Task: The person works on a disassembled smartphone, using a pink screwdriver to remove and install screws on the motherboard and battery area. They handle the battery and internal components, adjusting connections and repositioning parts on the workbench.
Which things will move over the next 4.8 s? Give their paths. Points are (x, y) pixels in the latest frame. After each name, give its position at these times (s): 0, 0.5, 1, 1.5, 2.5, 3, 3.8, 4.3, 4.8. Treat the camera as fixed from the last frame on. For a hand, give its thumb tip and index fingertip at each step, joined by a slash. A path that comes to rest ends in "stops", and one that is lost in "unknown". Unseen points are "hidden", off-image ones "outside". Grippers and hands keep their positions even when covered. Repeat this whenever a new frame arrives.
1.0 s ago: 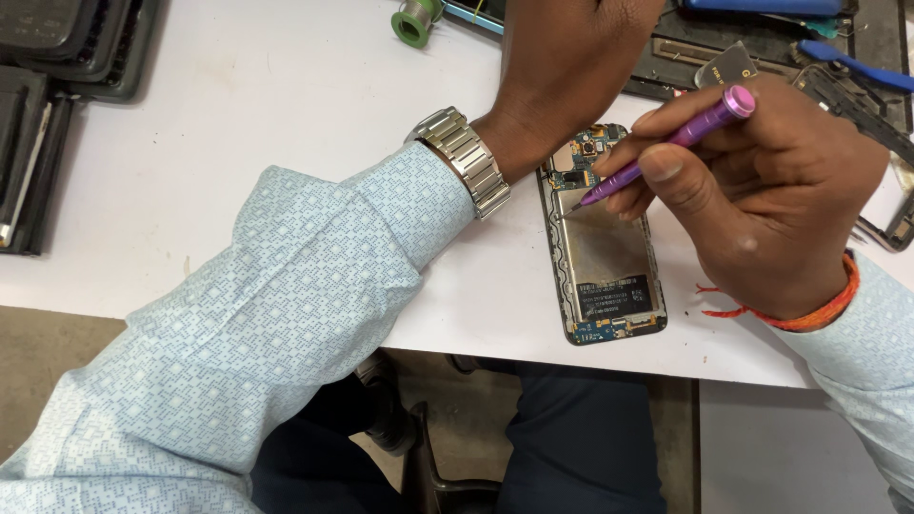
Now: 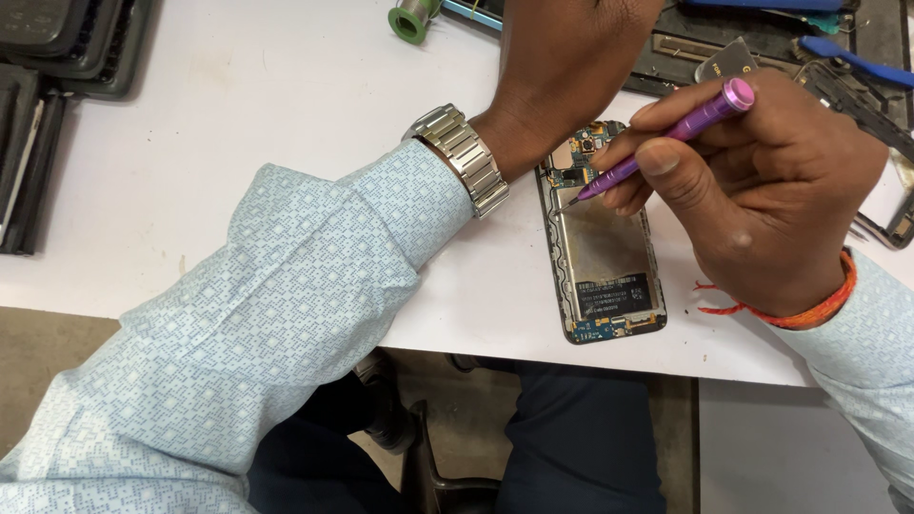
pink screwdriver: (663, 143) (655, 161) (662, 158) (665, 163) (661, 163) (650, 150) (612, 149) (598, 157) (602, 152)
right hand: (654, 143)/(647, 121) (618, 165)/(645, 138) (632, 162)/(656, 130) (632, 168)/(659, 138) (629, 168)/(653, 136) (622, 153)/(638, 128) (569, 164)/(615, 130) (589, 159)/(600, 135) (603, 166)/(579, 138)

